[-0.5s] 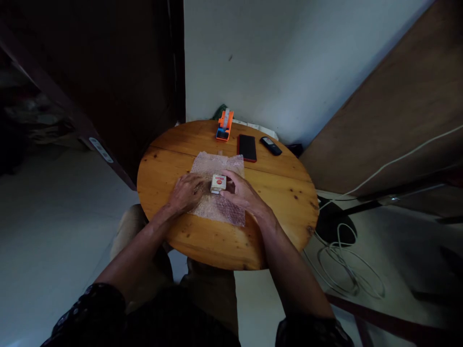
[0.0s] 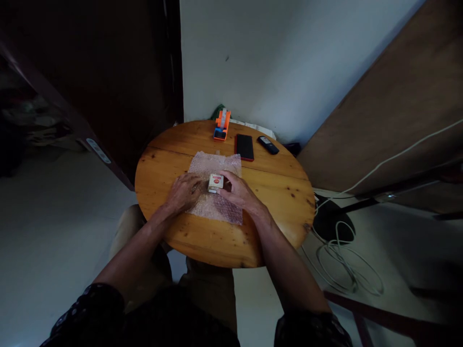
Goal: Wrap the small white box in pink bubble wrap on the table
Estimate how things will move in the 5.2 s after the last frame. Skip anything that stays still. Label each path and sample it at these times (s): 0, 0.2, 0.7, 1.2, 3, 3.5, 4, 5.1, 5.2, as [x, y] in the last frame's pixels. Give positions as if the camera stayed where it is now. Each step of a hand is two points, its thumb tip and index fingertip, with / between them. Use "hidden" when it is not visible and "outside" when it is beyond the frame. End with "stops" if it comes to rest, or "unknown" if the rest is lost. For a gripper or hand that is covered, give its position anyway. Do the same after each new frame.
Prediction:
smartphone in red case: [245, 147] [245, 147] [245, 147] [245, 147] [251, 138] [244, 146] stops
left hand: [197, 188]/[204, 181] [197, 188]/[203, 182] [197, 198]/[203, 196] [207, 195]/[211, 194] [241, 139]/[241, 140] [240, 145]/[234, 147] stops
right hand: [218, 191]/[214, 173] [219, 192]/[214, 172] [223, 192]/[215, 171] [223, 190]/[217, 170] [257, 145]/[257, 140] [251, 151]/[254, 143] [252, 148]/[254, 142] [257, 147]/[250, 144] [257, 147]/[250, 145]

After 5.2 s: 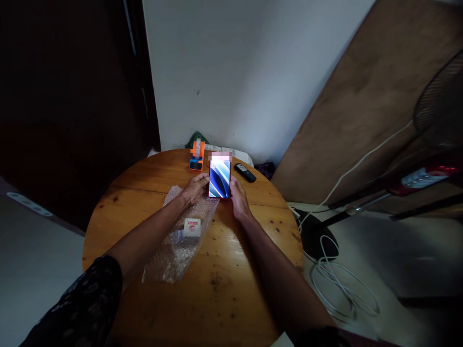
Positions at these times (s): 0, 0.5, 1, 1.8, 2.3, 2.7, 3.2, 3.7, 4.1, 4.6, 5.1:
pink bubble wrap sheet: [181, 234] [181, 234] [181, 234] [181, 234] [181, 234] [181, 235] [183, 237] [183, 233] [185, 219] [185, 221] [187, 225]
smartphone in red case: [220, 175] [221, 176] [219, 176] [225, 179] [230, 183] stops
left hand: [215, 176]/[210, 179] [215, 176]/[210, 178] [214, 176]/[210, 178] [207, 173]/[211, 175] [204, 173]/[209, 175] [203, 169]/[210, 173] [209, 171]/[214, 177] [189, 218]/[191, 207] [189, 244]/[192, 216] [190, 239]/[193, 215] [191, 238]/[193, 219]
right hand: [232, 180]/[225, 175] [234, 179]/[226, 174] [230, 183]/[226, 182] [230, 189]/[230, 188] [242, 189]/[238, 189] [212, 203]/[206, 206] [212, 235]/[211, 235] [213, 228]/[217, 233] [216, 237]/[208, 230] [217, 242]/[208, 230] [215, 245]/[204, 226]

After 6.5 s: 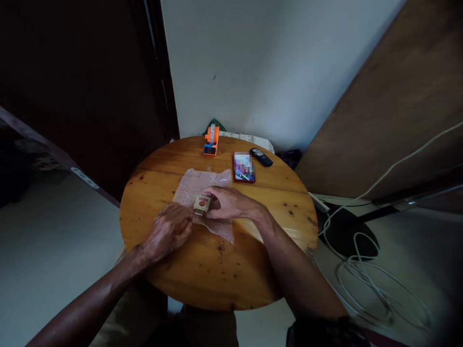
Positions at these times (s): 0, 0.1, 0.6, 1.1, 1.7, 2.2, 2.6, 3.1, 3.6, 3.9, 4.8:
pink bubble wrap sheet: [205, 201] [205, 204] [205, 195] [206, 196] [205, 196] [205, 196] [207, 197] [203, 197] [202, 194] [198, 194] [207, 188]
left hand: [187, 222]/[192, 224] [187, 222]/[194, 222] [196, 203]/[195, 205] [198, 203]/[197, 203] [201, 202]/[197, 202] [201, 201]/[200, 198] [195, 202]/[202, 198] [194, 200]/[202, 198] [188, 197]/[195, 193] [171, 201]/[169, 196] [199, 206]/[202, 206]
right hand: [210, 214]/[203, 196] [208, 211]/[202, 198] [209, 198]/[205, 200] [208, 201]/[209, 204] [211, 202]/[212, 204] [208, 201]/[211, 203] [207, 201]/[209, 200] [209, 204]/[204, 207] [202, 214]/[200, 206] [203, 210]/[194, 200] [202, 214]/[198, 187]

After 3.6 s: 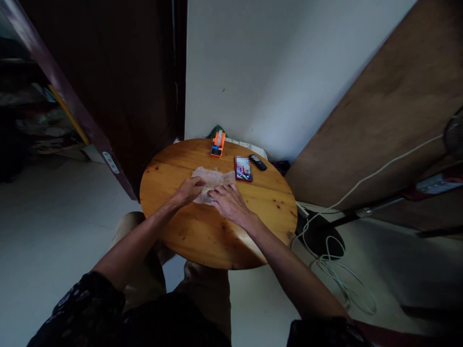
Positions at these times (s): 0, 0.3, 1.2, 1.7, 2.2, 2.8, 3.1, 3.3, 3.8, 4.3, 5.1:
small white box with red logo: [206, 195] [208, 194] [216, 197] [221, 198] [220, 198] [220, 196] hidden hidden hidden hidden [215, 197]
pink bubble wrap sheet: [213, 186] [210, 186] [218, 181] [221, 190] [220, 187] [219, 187] [219, 186] [217, 186] [217, 184] [216, 183] [215, 188]
left hand: [201, 188]/[205, 186] [185, 190]/[182, 186] [211, 195]/[212, 196] [210, 196]/[211, 200] [213, 200]/[218, 196] [213, 199]/[222, 190] [215, 201]/[223, 197] [215, 199]/[221, 195] [215, 199]/[221, 183] [215, 193]/[212, 180] [213, 197]/[217, 191]
right hand: [212, 202]/[210, 196] [214, 199]/[205, 190] [212, 202]/[210, 180] [234, 200]/[240, 192] [228, 198]/[231, 186] [227, 194]/[228, 185] [225, 192]/[227, 184] [222, 190]/[224, 182] [218, 190]/[218, 180] [215, 200]/[211, 181] [228, 185]/[230, 183]

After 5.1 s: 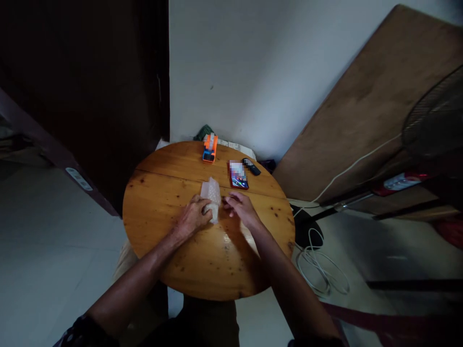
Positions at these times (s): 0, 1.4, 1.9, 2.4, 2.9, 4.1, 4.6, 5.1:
pink bubble wrap sheet: [211, 200] [208, 215] [208, 215] [211, 211] stops
left hand: [208, 211]/[212, 203] [209, 214]/[207, 198] [202, 218]/[210, 207] [215, 218]/[213, 201] [215, 213]/[205, 201] [216, 209]/[208, 187] [212, 208]/[205, 186] [212, 206]/[206, 186]
right hand: [224, 197]/[225, 193] [216, 215]/[210, 212] [215, 217]/[209, 210] [214, 205]/[211, 208] [215, 192]/[219, 201] [215, 200]/[211, 202] stops

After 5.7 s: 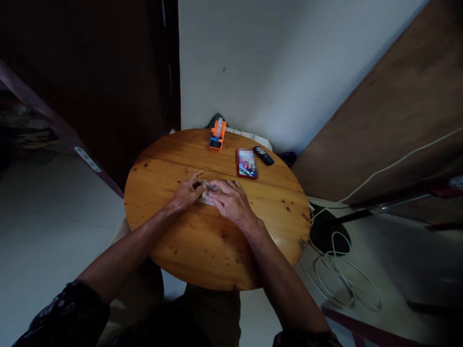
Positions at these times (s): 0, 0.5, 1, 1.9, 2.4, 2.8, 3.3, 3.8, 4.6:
left hand: [208, 186]/[205, 172] [199, 180]/[198, 170] [204, 187]/[202, 171] [206, 188]/[204, 172] [207, 188]/[206, 177] [207, 188]/[205, 178] [203, 184]/[203, 174] [197, 183]/[197, 173] [211, 194]/[208, 175]
right hand: [210, 196]/[205, 195] [225, 184]/[223, 184] [210, 204]/[212, 174] [214, 187]/[211, 188] [212, 193]/[208, 196] [208, 197]/[206, 196] [229, 182]/[223, 185] [215, 194]/[215, 188] [223, 177]/[221, 179]

